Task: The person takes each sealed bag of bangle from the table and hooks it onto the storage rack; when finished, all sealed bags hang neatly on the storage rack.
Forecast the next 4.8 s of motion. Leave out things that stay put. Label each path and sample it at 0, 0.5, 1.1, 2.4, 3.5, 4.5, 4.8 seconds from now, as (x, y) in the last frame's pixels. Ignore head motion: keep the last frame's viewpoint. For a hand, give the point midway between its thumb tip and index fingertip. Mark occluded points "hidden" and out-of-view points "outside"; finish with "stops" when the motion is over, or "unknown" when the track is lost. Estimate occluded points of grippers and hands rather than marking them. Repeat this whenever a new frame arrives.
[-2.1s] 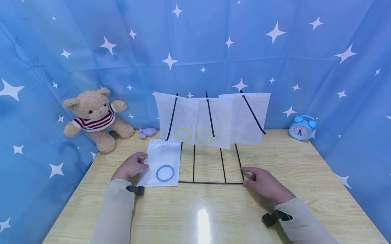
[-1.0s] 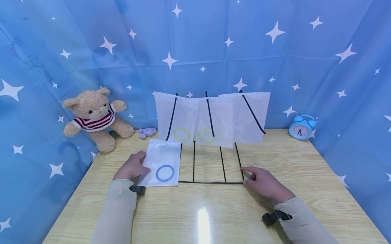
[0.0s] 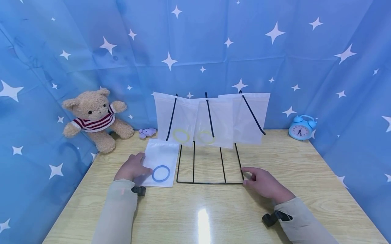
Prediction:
translucent sealed bag with blue bangle: (159, 163) (159, 163) (159, 162) (158, 161) (153, 154) (144, 143) (140, 139)
left hand: (152, 163) (152, 163) (152, 163) (151, 161) (144, 152) (136, 145) (131, 144)

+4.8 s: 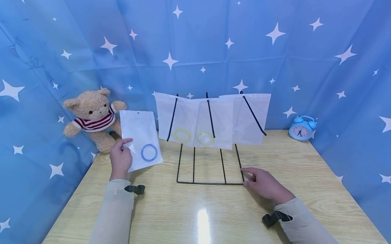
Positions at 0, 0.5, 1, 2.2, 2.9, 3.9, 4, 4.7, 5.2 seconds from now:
translucent sealed bag with blue bangle: (141, 139) (134, 135) (131, 136) (152, 141) (163, 142) (182, 150) (183, 151) (193, 156) (196, 159)
left hand: (132, 144) (125, 143) (125, 144) (143, 146) (152, 147) (167, 151) (168, 151) (174, 156) (177, 159)

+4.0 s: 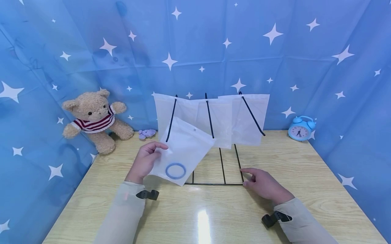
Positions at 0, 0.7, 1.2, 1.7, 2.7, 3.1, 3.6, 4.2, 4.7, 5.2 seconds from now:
translucent sealed bag with blue bangle: (182, 152) (192, 156) (195, 159) (197, 158) (198, 157) (200, 154) (204, 154) (209, 155) stops
left hand: (167, 151) (173, 156) (176, 159) (177, 158) (180, 157) (181, 156) (185, 159) (191, 165) (193, 171) (192, 168)

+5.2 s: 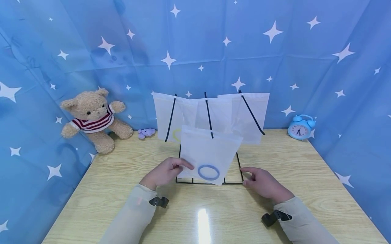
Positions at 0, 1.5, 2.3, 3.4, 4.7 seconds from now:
translucent sealed bag with blue bangle: (208, 155) (206, 149) (204, 143) (199, 134) (197, 130)
left hand: (192, 168) (192, 164) (192, 161) (191, 156) (188, 150)

